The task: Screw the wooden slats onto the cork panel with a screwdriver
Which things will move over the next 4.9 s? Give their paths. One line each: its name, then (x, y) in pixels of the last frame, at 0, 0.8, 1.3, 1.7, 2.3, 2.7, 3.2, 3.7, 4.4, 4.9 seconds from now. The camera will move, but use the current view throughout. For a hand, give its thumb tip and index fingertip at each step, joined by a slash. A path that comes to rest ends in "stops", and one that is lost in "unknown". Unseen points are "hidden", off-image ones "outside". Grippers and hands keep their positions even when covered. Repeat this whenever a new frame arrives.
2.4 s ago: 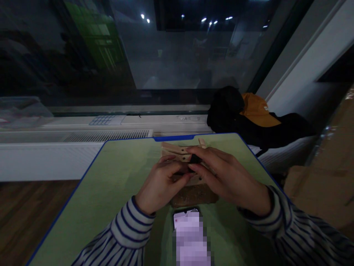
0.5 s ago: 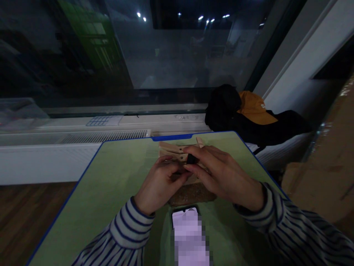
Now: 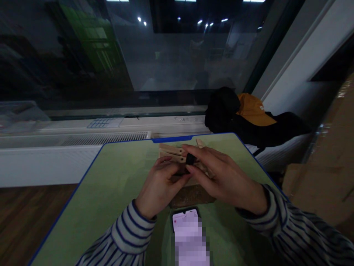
right hand: (191, 169)/(179, 149) (188, 170)/(180, 155) (189, 169)/(177, 150) (188, 170)/(179, 153) (189, 169)/(181, 149) (188, 169)/(181, 154) (190, 169)/(180, 149) (188, 170)/(182, 158) stops

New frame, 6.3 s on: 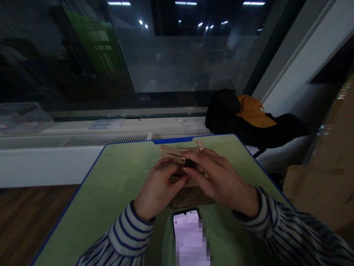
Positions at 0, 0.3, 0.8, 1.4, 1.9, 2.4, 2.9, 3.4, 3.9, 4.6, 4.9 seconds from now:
left hand: (186, 174)/(188, 175) (186, 174)/(188, 176) (186, 174)/(187, 174) (182, 182)/(187, 178) (178, 188)/(189, 184) (175, 187)/(179, 191) (173, 187)/(179, 191) (176, 185)/(179, 190) (182, 185)/(184, 183) (191, 175)/(187, 178) (191, 175)/(191, 178)
right hand: (189, 171)/(180, 156) (188, 170)/(182, 157) (188, 169)/(184, 155) (192, 169)/(181, 156) (192, 173)/(183, 160) (195, 175)/(184, 155) (197, 177)/(184, 157) (195, 176)/(184, 157) (192, 175)/(184, 156) (196, 167)/(183, 148) (195, 170)/(181, 157)

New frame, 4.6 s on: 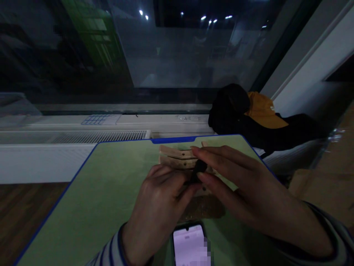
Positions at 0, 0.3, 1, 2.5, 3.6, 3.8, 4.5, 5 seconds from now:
small black screwdriver: (198, 170) (196, 175) (195, 173) (196, 172) (195, 170) (194, 171) (195, 172) (196, 179)
left hand: (196, 185)/(192, 188) (196, 186)/(196, 189) (194, 187)/(196, 189) (178, 200)/(188, 194) (176, 193)/(190, 194) (174, 193)/(187, 195) (181, 198)/(188, 197) (190, 189)/(192, 182)
right hand: (205, 179)/(190, 154) (205, 183)/(187, 166) (204, 183)/(191, 165) (200, 179)/(186, 163) (197, 180)/(186, 164) (197, 182)/(186, 166) (196, 179)/(184, 163) (202, 175)/(182, 158)

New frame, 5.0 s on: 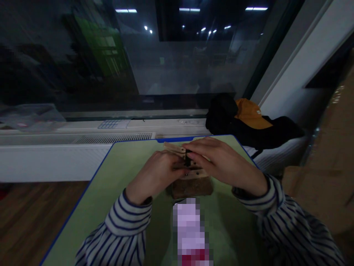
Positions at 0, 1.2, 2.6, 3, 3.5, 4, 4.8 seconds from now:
right hand: (191, 156)/(179, 146) (189, 161)/(183, 154) (190, 162)/(179, 152) (189, 162)/(184, 155) (191, 161)/(180, 153) (189, 160)/(181, 152) (188, 160)/(179, 148)

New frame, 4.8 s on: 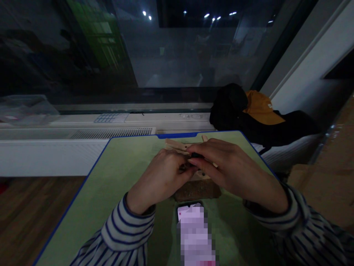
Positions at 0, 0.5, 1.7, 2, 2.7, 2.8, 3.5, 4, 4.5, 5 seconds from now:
right hand: (195, 161)/(183, 148) (196, 162)/(183, 145) (195, 165)/(184, 154) (194, 166)/(189, 156) (194, 165)/(185, 157) (194, 164)/(187, 155) (195, 165)/(183, 156) (192, 165)/(187, 155) (193, 165)/(184, 155) (191, 166)/(183, 152)

